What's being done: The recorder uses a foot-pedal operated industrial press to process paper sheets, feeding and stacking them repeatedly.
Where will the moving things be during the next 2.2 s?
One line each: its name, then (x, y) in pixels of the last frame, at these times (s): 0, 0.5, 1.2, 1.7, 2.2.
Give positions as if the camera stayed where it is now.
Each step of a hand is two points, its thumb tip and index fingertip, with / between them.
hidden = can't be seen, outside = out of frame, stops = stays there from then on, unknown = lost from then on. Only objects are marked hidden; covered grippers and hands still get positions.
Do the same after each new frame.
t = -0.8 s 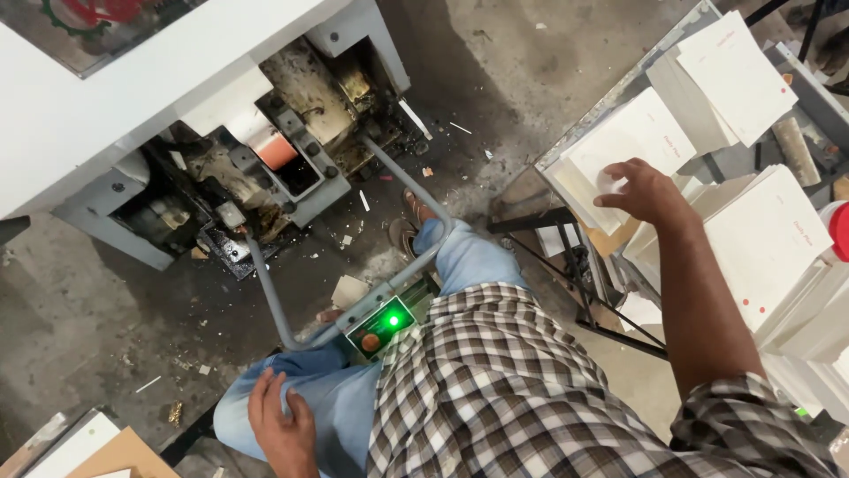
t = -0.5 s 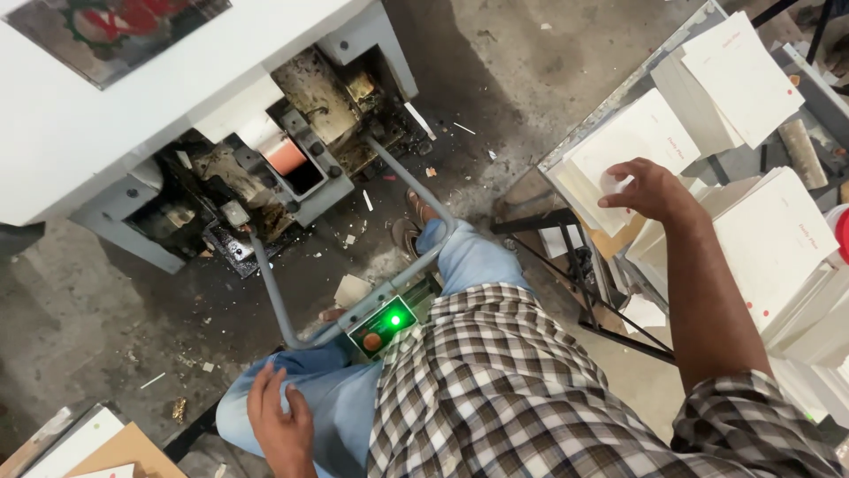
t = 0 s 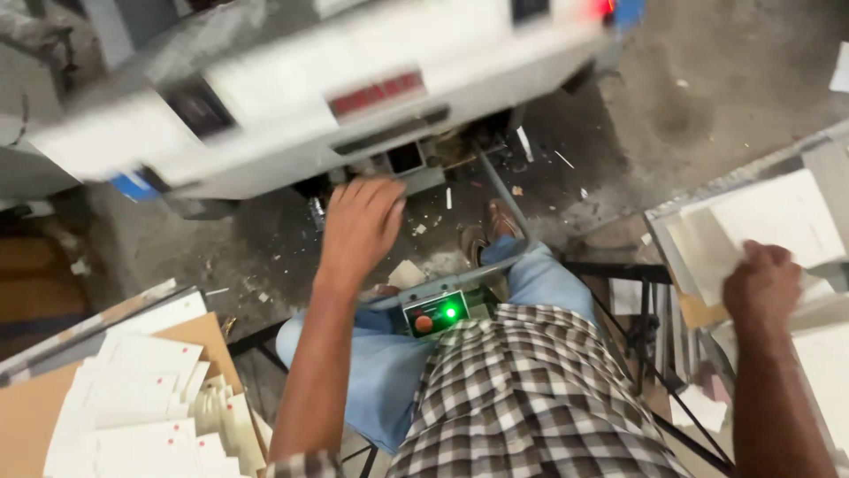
white paper sheet with red print: hidden (423, 144) outside (140, 474) outside
white paper sheet with red print: (769, 226) (835, 193) (437, 153) (419, 149) (424, 154)
left hand: (400, 206)/(401, 188) (429, 205)/(434, 192) outside/(13, 467) (185, 465)/(181, 465) (262, 419)/(251, 410)
right hand: (746, 263)/(740, 252) (843, 226)/(837, 226) (479, 197)/(457, 180) (464, 188)/(442, 173) (453, 212)/(442, 174)

